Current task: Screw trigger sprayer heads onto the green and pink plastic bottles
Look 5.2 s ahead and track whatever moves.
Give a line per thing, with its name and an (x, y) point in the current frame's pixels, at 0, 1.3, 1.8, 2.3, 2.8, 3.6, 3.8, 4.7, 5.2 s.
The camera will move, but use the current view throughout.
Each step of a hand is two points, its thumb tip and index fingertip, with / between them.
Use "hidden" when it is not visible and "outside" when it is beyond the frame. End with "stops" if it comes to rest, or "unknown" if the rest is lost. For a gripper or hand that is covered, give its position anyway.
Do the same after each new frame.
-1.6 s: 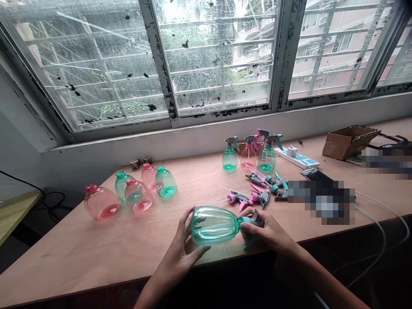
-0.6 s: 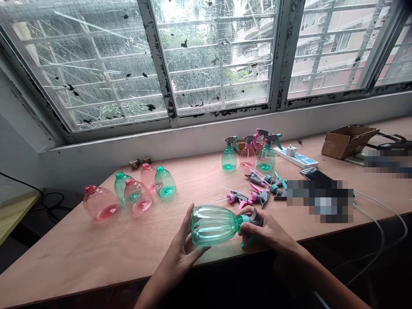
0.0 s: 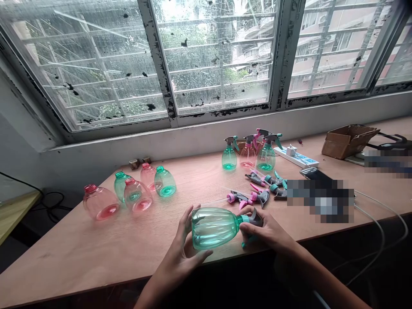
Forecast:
left hand: (209, 249)/(193, 207) (212, 251)/(191, 204) (205, 246)/(195, 207) (206, 245)/(195, 208) (206, 248)/(195, 210) (207, 247)/(194, 207) (204, 242)/(194, 208) stops

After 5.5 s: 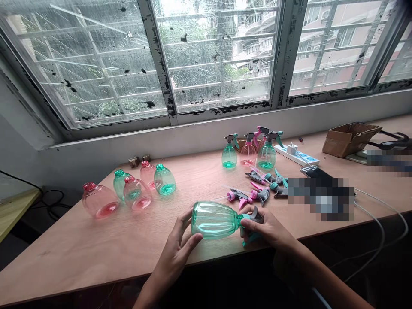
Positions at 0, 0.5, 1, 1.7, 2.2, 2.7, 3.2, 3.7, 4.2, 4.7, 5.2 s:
green plastic bottle: (215, 220) (216, 217) (215, 219) (217, 229) (217, 240) (213, 242) (215, 235) (209, 236) (213, 231) (213, 229) (213, 221)
gray and teal sprayer head: (254, 221) (254, 219) (254, 220) (263, 228) (259, 232) (257, 233) (264, 232) (256, 233) (257, 227) (256, 227) (254, 217)
left hand: (199, 232)/(196, 209) (199, 232)/(196, 213) (194, 229)/(194, 213) (194, 242)/(194, 212) (204, 273)/(192, 226) (212, 273)/(194, 219) (202, 252)/(195, 213) (198, 259)/(187, 216) (202, 256)/(188, 212) (202, 252)/(186, 210) (204, 237)/(191, 203)
right hand: (241, 220)/(242, 218) (241, 219)/(241, 217) (241, 219)/(242, 218) (243, 237)/(244, 225) (244, 228)/(245, 233) (242, 233)/(242, 231) (243, 242)/(243, 229) (242, 240)/(245, 234) (243, 228)/(244, 224) (243, 227)/(245, 224) (240, 219)/(242, 214)

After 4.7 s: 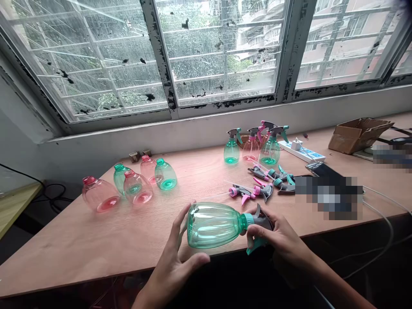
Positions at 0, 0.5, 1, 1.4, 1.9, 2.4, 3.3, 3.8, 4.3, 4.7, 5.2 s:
green plastic bottle: (214, 225) (214, 217) (219, 223) (220, 240) (228, 237) (242, 147) (242, 159) stops
gray and teal sprayer head: (260, 223) (257, 213) (262, 214) (261, 221) (274, 214) (261, 117) (245, 135) stops
green plastic bottle: (165, 175) (165, 175) (165, 175) (165, 175) (165, 175) (165, 175) (165, 175) (166, 177) (174, 192) (176, 204) (186, 208)
gray and teal sprayer head: (284, 185) (284, 185) (284, 185) (284, 185) (284, 185) (284, 185) (284, 185) (284, 185) (280, 185) (251, 199) (255, 199)
left hand: (204, 248)/(187, 205) (206, 233)/(192, 199) (216, 244)/(197, 205) (221, 269)/(198, 217) (218, 260)/(203, 216) (213, 245)/(208, 209) (197, 225)/(194, 196) (172, 168)/(165, 155) (178, 187)/(168, 167) (187, 211)/(163, 189) (191, 220)/(176, 195)
right hand: (246, 224)/(248, 221) (243, 215)/(245, 210) (249, 210)/(248, 211) (250, 211)/(263, 232) (266, 202)/(266, 215) (253, 120)/(255, 120) (239, 136)/(244, 131) (274, 178)/(269, 167) (272, 190)/(272, 176) (246, 211)/(241, 187) (254, 203)/(248, 193)

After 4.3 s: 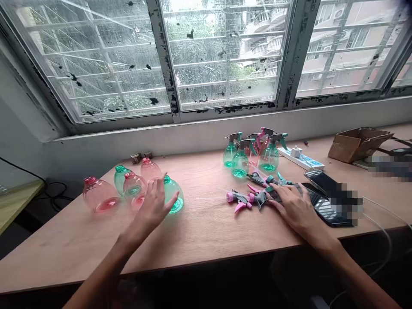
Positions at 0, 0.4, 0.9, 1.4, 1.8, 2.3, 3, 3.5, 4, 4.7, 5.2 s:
green plastic bottle: (173, 196) (173, 208) (183, 212) (188, 213) (200, 220) stops
gray and teal sprayer head: (276, 193) (244, 207) (247, 207) (259, 206) (233, 215) (235, 220) stops
black smartphone: (330, 211) (330, 211) (330, 211) (330, 211) (330, 211) (330, 208) (330, 204) (314, 203) (304, 197) (307, 200) (303, 197)
left hand: (177, 190)/(167, 170) (184, 215)/(162, 192) (187, 224)/(174, 199) (187, 227)/(180, 200) (193, 235)/(195, 208) stops
right hand: (270, 198)/(270, 183) (242, 217)/(238, 194) (250, 210)/(245, 199) (265, 204)/(260, 202) (239, 220)/(233, 204) unknown

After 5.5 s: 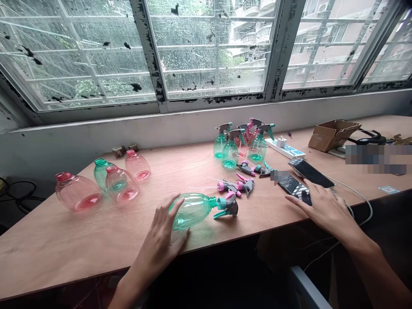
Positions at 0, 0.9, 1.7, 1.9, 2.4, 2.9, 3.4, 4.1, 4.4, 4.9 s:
gray and teal sprayer head: (228, 207) (229, 206) (237, 202) (236, 206) (237, 207) (236, 209) stops
black smartphone: (294, 187) (302, 192) stops
left hand: (186, 225)/(186, 198) (186, 224)/(187, 198) (192, 224)/(178, 192) (188, 220)/(184, 196) (195, 233)/(179, 193) (193, 229)/(177, 193) (193, 232)/(173, 192) stops
right hand: (289, 194)/(304, 180) (282, 204)/(290, 185) (231, 197)/(226, 196) (226, 205)/(223, 199) (225, 208)/(225, 202) (223, 214)/(224, 207) (221, 218)/(221, 210) (222, 216)/(223, 208) stops

